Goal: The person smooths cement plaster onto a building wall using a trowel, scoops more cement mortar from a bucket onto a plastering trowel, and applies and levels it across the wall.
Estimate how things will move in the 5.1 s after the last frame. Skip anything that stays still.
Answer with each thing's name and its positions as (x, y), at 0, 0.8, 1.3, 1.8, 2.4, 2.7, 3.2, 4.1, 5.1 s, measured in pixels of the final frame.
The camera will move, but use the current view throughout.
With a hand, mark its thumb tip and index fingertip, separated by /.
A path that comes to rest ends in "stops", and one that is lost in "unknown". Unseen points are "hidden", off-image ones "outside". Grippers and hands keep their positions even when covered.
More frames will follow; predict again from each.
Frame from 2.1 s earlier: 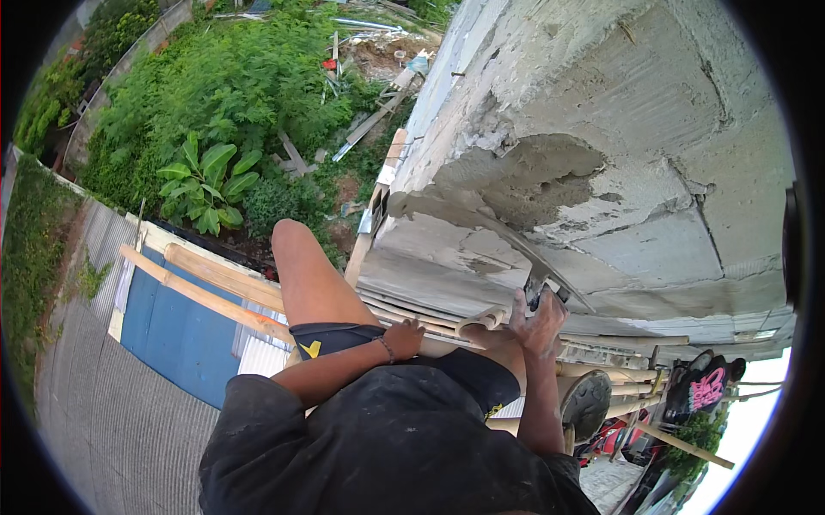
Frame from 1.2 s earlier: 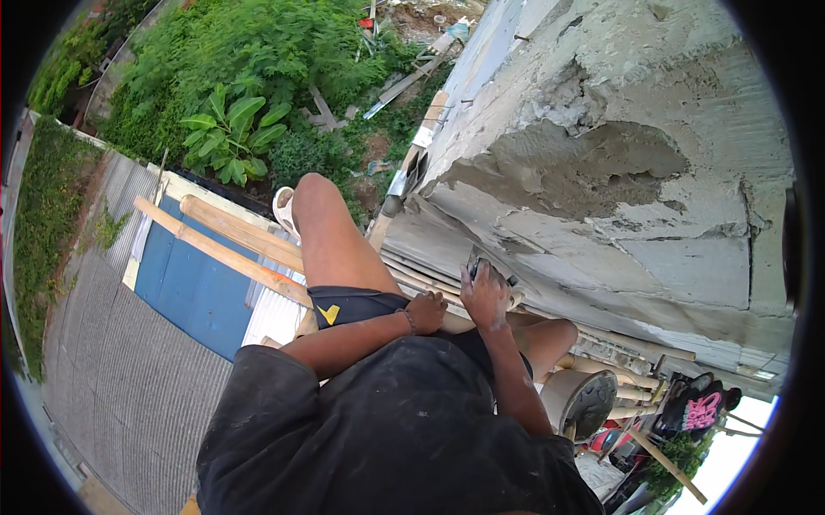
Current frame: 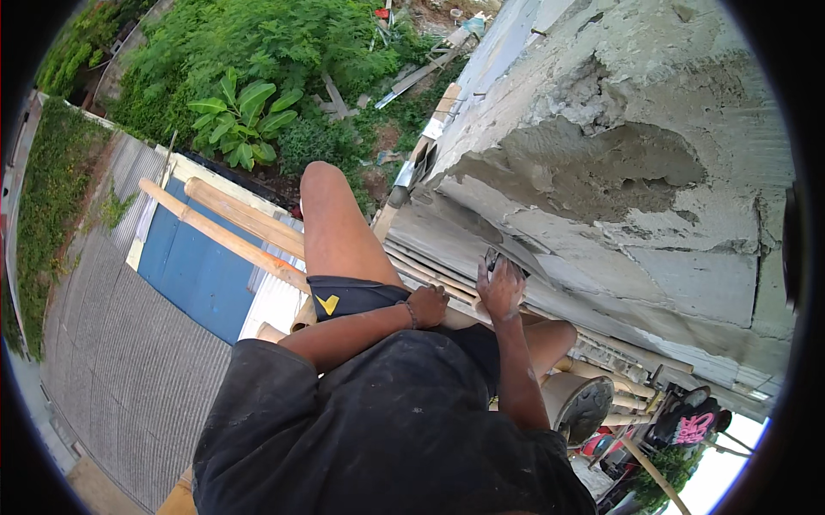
rectangular metal plastering trowel: (500, 254) (463, 247) (507, 246) (515, 232) (591, 210) (626, 192) (696, 293) (411, 130) (483, 155)
left hand: (444, 315)/(441, 300) (445, 312)/(441, 300) (441, 309)/(438, 300) (440, 309)/(438, 299) (439, 306)/(438, 297) (441, 307)/(438, 297) (440, 305)/(437, 296) (420, 299)/(425, 283) (422, 304)/(430, 291)
right hand: (482, 261)/(498, 258) (452, 257)/(464, 255) (502, 261)/(515, 256) (508, 258)/(524, 258) (579, 256)/(589, 267) (619, 262)/(622, 283) (642, 303)/(619, 319) (343, 162)/(371, 139) (435, 187)/(420, 196)

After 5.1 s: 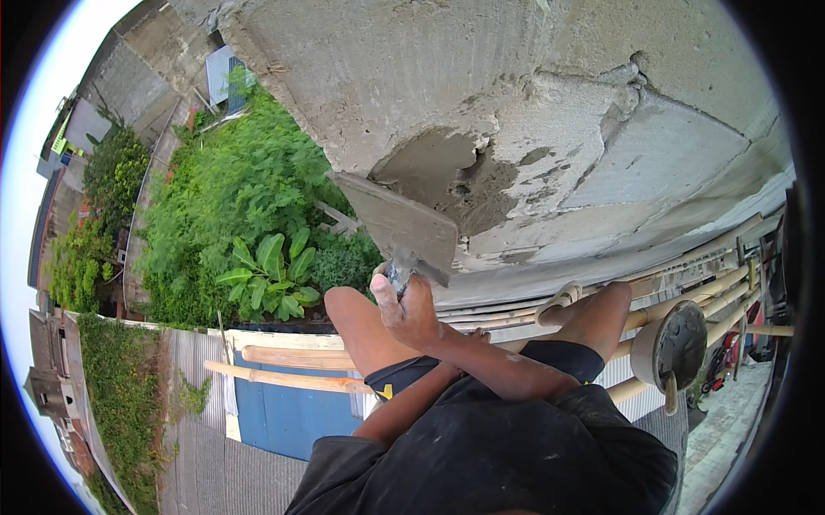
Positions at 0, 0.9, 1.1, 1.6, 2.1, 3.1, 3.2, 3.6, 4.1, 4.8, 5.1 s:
rectangular metal plastering trowel: (401, 230) (516, 188) (579, 188) (552, 215) (556, 189) (519, 213) (519, 218) (525, 255) (497, 225) (528, 273) (498, 240)
right hand: (376, 278)/(381, 286) (484, 243)/(490, 271) (542, 230)/(535, 256) (514, 262)/(515, 291) (520, 231)/(525, 262) (494, 253)/(499, 276) (495, 255)/(498, 278) (510, 277)/(509, 294) (477, 268)/(483, 290) (513, 295)/(510, 302) (483, 276)/(485, 296)

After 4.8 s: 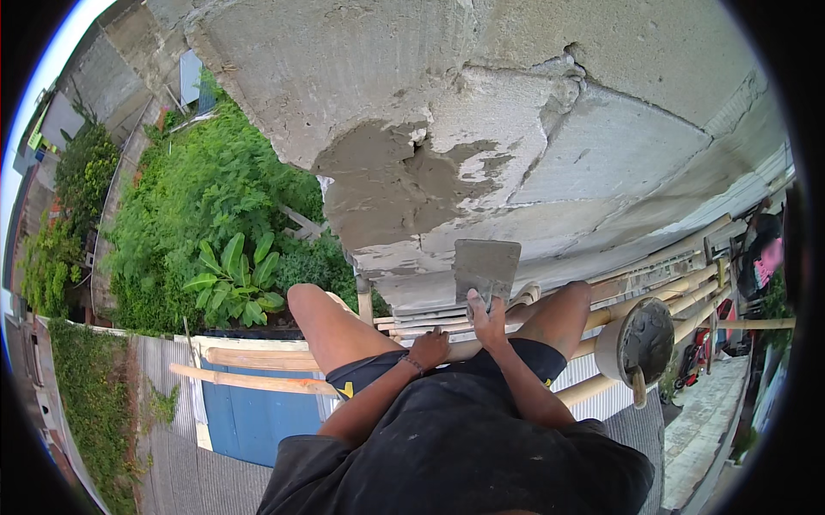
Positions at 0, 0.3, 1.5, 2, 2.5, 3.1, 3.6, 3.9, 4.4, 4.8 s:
rectangular metal plastering trowel: (485, 272) (453, 238) (447, 263) (459, 249) (476, 279) (456, 251) (481, 269) (380, 265) (431, 233) (531, 232)
right hand: (471, 294)/(468, 301) (438, 274)/(441, 294) (442, 287)/(441, 289) (451, 277)/(450, 296) (469, 300)/(467, 298) (449, 270)/(450, 272) (465, 288)/(465, 300) (379, 296)/(385, 292) (408, 266)/(412, 284) (490, 262)/(484, 283)

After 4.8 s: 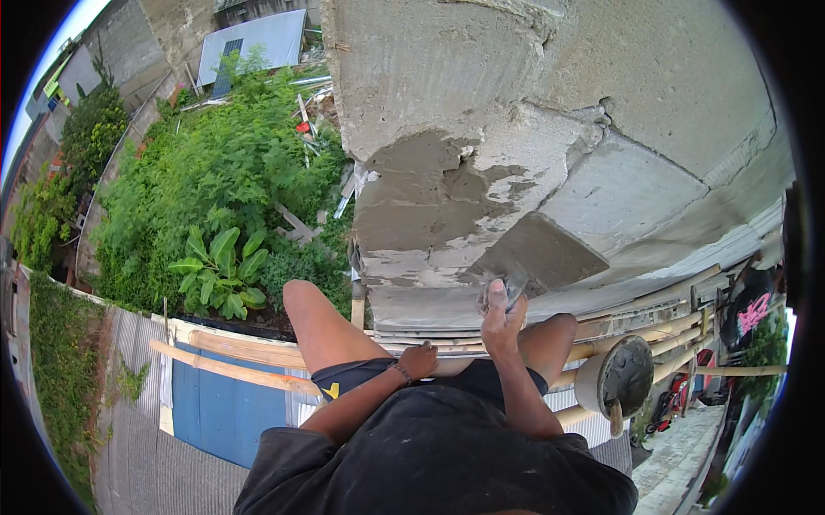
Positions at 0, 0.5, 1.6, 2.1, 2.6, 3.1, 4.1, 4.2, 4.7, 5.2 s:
rectangular metal plastering trowel: (536, 257) (475, 218) (521, 309) (476, 298) (542, 273) (477, 295) (474, 300) (480, 300) (487, 314) (481, 297)
right hand: (495, 281)/(486, 300) (440, 258)/(438, 281) (517, 311)/(523, 309) (476, 312)/(484, 315) (542, 288)/(549, 280) (478, 305)/(488, 311) (470, 313)/(477, 313) (478, 308)/(485, 306) (483, 326)/(490, 318) (478, 306)/(487, 304)

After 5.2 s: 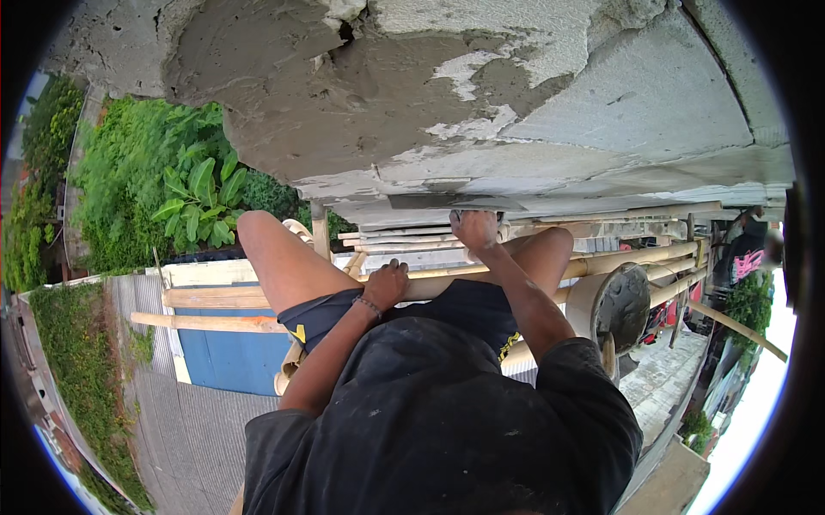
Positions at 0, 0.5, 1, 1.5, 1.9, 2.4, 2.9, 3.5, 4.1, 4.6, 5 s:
rectangular metal plastering trowel: (458, 202) (483, 221) (454, 206) (514, 230) (448, 199) (529, 214) (397, 209) (457, 241) (408, 239) (384, 235) (369, 233)
left hand: (407, 277)/(402, 272) (408, 274)/(402, 269) (406, 277)/(401, 273) (408, 273)/(402, 268) (409, 276)/(403, 271) (411, 275)/(405, 269) (411, 277)/(406, 271) (440, 271)/(445, 260) (371, 280)/(370, 269) (291, 277)/(284, 263) (290, 275)/(282, 261)
right hand: (455, 214)/(465, 209) (484, 229)/(491, 209) (453, 213)/(460, 203) (497, 240)/(506, 214) (449, 212)/(461, 215) (522, 236)/(526, 220) (400, 219)/(411, 223) (462, 262)/(465, 245) (407, 259)/(413, 247) (382, 250)/(387, 241) (364, 254)/(367, 240)

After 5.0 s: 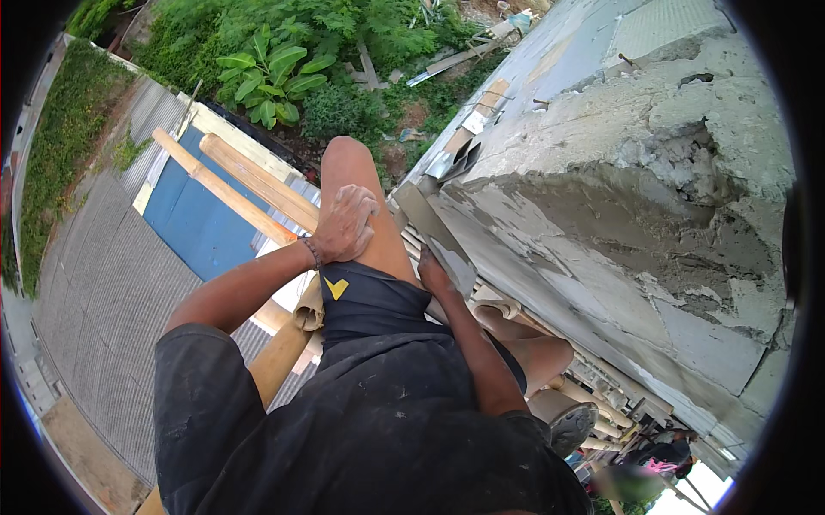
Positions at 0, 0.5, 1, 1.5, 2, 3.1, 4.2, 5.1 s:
rectangular metal plastering trowel: (436, 237) (439, 236) (468, 240) (483, 258) (442, 236) (476, 257) (518, 328) (482, 294)
left hand: (365, 228)/(372, 210) (367, 226)/(374, 210) (373, 228)/(377, 209) (381, 226)/(386, 205) (378, 224)/(382, 208) (381, 226)/(384, 206) (506, 356)/(509, 327) (476, 309)/(474, 310)
right hand: (419, 251)/(428, 240) (422, 254)/(428, 245) (454, 248)/(461, 249) (471, 271)/(474, 274) (430, 260)/(434, 243) (464, 270)/(466, 275) (506, 344)/(516, 335) (504, 377)/(507, 358)

